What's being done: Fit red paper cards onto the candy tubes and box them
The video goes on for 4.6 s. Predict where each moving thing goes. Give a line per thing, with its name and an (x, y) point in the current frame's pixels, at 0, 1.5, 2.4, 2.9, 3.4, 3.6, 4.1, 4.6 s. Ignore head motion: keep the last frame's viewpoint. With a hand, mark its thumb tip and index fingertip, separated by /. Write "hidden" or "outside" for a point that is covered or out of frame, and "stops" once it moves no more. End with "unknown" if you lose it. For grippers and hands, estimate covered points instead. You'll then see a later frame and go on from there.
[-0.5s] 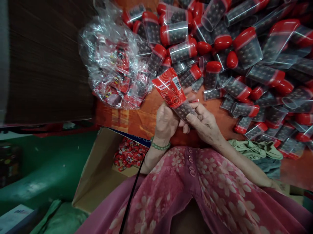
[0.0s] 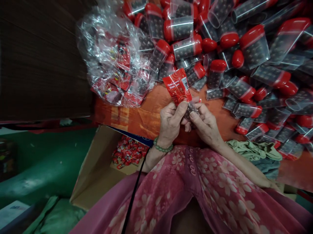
red-capped candy tube: (188, 104) (186, 106) (189, 115) (150, 135) hidden hidden hidden hidden
red printed sleeve card: (178, 87) (169, 95) (185, 113) (146, 135) hidden hidden hidden hidden
red-capped candy tube: (215, 94) (215, 94) (215, 94) (215, 94) (215, 94) (215, 94) (215, 94) (221, 103)
red printed sleeve card: hidden hidden hidden (194, 129) (194, 129) (198, 130) (201, 125) (204, 125)
left hand: (185, 102)/(194, 103) (183, 100)/(182, 99) (193, 120)/(200, 118) (157, 140)/(161, 135) unknown
right hand: (190, 113)/(189, 112) (190, 114)/(185, 111) (192, 130)/(198, 124) (183, 146)/(185, 136) (201, 131)/(199, 120) (202, 129)/(198, 124) (212, 115)/(203, 109) (209, 94)/(205, 95)

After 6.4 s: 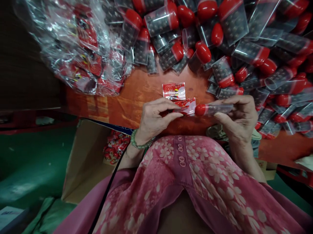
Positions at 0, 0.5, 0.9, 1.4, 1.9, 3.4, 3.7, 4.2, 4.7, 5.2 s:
red-capped candy tube: (214, 109) (200, 113) (200, 114) (193, 114) (194, 113) (177, 103) (175, 103) (172, 101) (167, 97) (168, 94)
red printed sleeve card: (185, 109) (179, 111) (178, 112) (176, 112) (177, 119) (149, 95) (145, 89) (140, 83) (129, 74) (134, 67)
left hand: (185, 116)/(181, 111) (186, 119)/(183, 114) (186, 119)/(183, 116) (185, 121)/(186, 116) (188, 123)/(188, 118) unknown
right hand: (212, 115)/(224, 105) (201, 119)/(205, 109) (201, 118)/(200, 111) (194, 116)/(189, 111) (192, 119)/(193, 110) (180, 105)/(181, 100) (175, 109)/(175, 104) (175, 106)/(175, 104) (168, 104)/(170, 100) (169, 98)/(170, 101)

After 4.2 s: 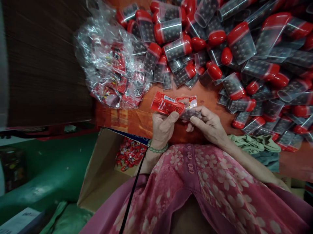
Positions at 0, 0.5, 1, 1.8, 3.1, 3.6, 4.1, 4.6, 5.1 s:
red-capped candy tube: (187, 114) (183, 110) (183, 107) (180, 109) hidden hidden hidden hidden hidden
red printed sleeve card: (167, 105) (161, 101) (166, 96) (170, 101) hidden hidden hidden hidden hidden
red-capped candy tube: (211, 73) (211, 73) (211, 73) (211, 73) (211, 73) (211, 73) (211, 73) (215, 78) (231, 116)
left hand: (179, 112)/(183, 108) (174, 108)/(177, 101) (177, 103)/(180, 100) (174, 101)/(183, 101) unknown
right hand: (190, 119)/(189, 116) (185, 117)/(185, 113) (185, 112)/(184, 113) (183, 118)/(185, 111) (200, 125)/(196, 115) (198, 125)/(194, 122) (202, 114)/(200, 108) (211, 79)/(213, 69) (236, 117)/(234, 96)

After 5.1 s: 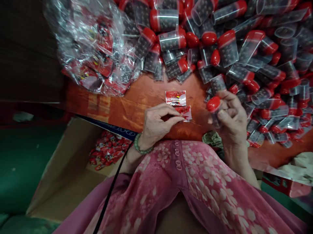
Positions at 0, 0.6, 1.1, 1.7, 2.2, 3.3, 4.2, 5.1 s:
red-capped candy tube: (215, 110) (199, 121) (194, 129) (193, 123) (184, 109) (177, 97) (171, 101) (167, 103)
red printed sleeve card: (183, 113) (180, 117) (180, 127) (176, 124) (167, 101) (164, 90) (157, 88) (160, 99)
left hand: (185, 117)/(181, 118) (187, 126)/(183, 124) (185, 130)/(183, 131) (181, 124)/(182, 118) (175, 108)/(175, 116) (168, 96)/(173, 103) (167, 92)/(174, 96) (166, 103)/(177, 106)
right hand: (219, 111)/(219, 94) (196, 127)/(190, 119) (193, 130)/(182, 127) (189, 126)/(182, 122) (178, 112)/(175, 102) (175, 102)/(175, 91) (171, 106)/(173, 101) (167, 112)/(175, 108)

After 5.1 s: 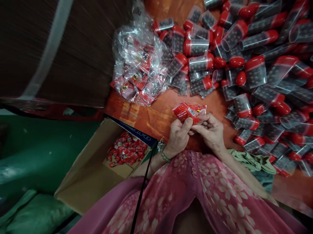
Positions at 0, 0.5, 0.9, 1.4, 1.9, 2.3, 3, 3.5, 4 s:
red-capped candy tube: (191, 117) (184, 130) (117, 163) hidden hidden hidden hidden hidden hidden
red printed sleeve card: (185, 113) (179, 127) (117, 160) hidden hidden hidden hidden hidden hidden
red-capped candy tube: (243, 136) (243, 136) (243, 136) (243, 136) (243, 136) (238, 135) (237, 127) (231, 127) (230, 129)
light green cloth: (252, 161) (252, 161) (241, 160) (251, 159) (249, 161) (238, 159) stops
left hand: (192, 118)/(199, 120) (184, 132)/(190, 131) (127, 151)/(123, 154) (239, 164)/(236, 152) (246, 167)/(232, 153) (211, 128)/(215, 118) (202, 116)/(199, 115) (198, 116)/(200, 107) (199, 117)/(198, 118)
right hand: (191, 126)/(197, 122) (184, 144)/(193, 137) (230, 164)/(229, 152) (240, 160)/(234, 156) (256, 148)/(246, 140) (239, 138)/(232, 130) (236, 130)/(229, 126) (231, 129)/(223, 125) (229, 132)/(222, 126)

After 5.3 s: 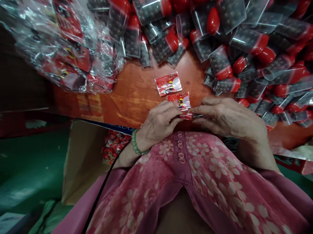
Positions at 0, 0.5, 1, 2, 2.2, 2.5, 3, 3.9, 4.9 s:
red-capped candy tube: (193, 116) (187, 114) (188, 102) (170, 91) (172, 89) (169, 94) (167, 90) (158, 93) (121, 129)
red printed sleeve card: (180, 116) (176, 117) (171, 99) (147, 79) (155, 75) (149, 82) (151, 76) (143, 85) (113, 128)
left hand: (185, 117)/(182, 117) (184, 121)/(188, 117) (153, 115)/(170, 88) (161, 78)/(174, 84) (169, 81)/(180, 85) (163, 81)/(170, 83) (157, 80)/(178, 83) (139, 79)/(168, 81) (125, 125)/(136, 122)
right hand: (196, 119)/(192, 115) (189, 118)/(178, 115) (192, 102)/(185, 99) (173, 98)/(174, 90) (175, 100)/(177, 87) (173, 103)/(174, 92) (168, 102)/(175, 88) (161, 103)/(169, 84) (158, 136)/(166, 125)

